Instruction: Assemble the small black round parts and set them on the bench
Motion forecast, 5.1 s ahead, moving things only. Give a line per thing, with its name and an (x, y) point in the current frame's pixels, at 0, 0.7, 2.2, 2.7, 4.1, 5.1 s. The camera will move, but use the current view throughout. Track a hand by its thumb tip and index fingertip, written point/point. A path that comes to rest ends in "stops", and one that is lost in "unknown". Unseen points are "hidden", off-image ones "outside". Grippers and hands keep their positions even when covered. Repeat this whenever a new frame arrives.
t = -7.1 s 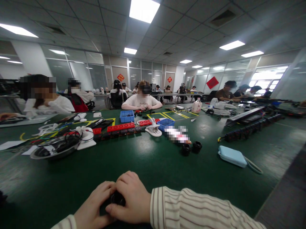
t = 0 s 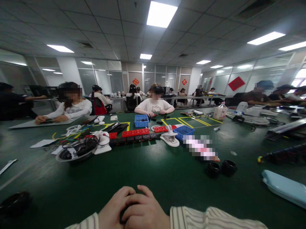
small black round part: (124, 214) (131, 204) (132, 204) (130, 211) (132, 205) (131, 209)
left hand: (134, 225)/(138, 207) (131, 211)/(132, 198) (133, 216)/(138, 195) (131, 214)/(137, 202) (134, 216)/(137, 199) (135, 216)/(135, 198)
right hand: outside/(124, 227) (132, 213)/(131, 201) (124, 214)/(129, 200) (131, 220)/(124, 213) (130, 210)/(130, 202) (134, 216)/(125, 211)

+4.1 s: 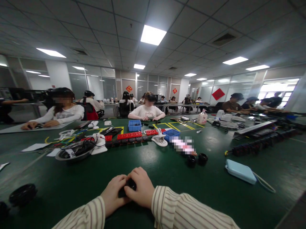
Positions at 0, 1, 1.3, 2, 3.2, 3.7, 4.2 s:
right hand: (127, 189)/(127, 183) (130, 192)/(123, 188) (129, 185)/(127, 174) (131, 192)/(122, 190) (126, 188)/(129, 179) (129, 192)/(123, 187) (125, 188)/(129, 181)

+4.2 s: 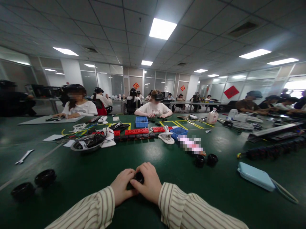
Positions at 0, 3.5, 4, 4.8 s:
right hand: (133, 181)/(136, 174) (131, 189)/(131, 179) (130, 187)/(134, 171) (129, 187)/(134, 172)

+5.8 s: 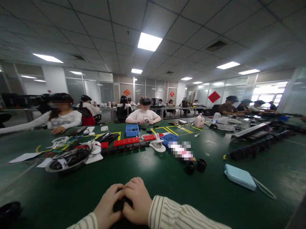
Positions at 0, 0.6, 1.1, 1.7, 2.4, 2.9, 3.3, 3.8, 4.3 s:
left hand: (122, 208)/(129, 195) (126, 216)/(128, 197) (124, 215)/(129, 191) (124, 213)/(129, 197) (123, 212)/(126, 200) (126, 215)/(129, 197) (123, 214)/(127, 200) (126, 213)/(128, 198) (126, 216)/(128, 193)
right hand: (123, 207)/(121, 201) (121, 203)/(124, 197) (125, 204)/(122, 194) (123, 209)/(116, 201) (126, 210)/(120, 204) (121, 201)/(125, 192) (123, 211)/(117, 207) (120, 204)/(124, 197) (120, 203)/(125, 192)

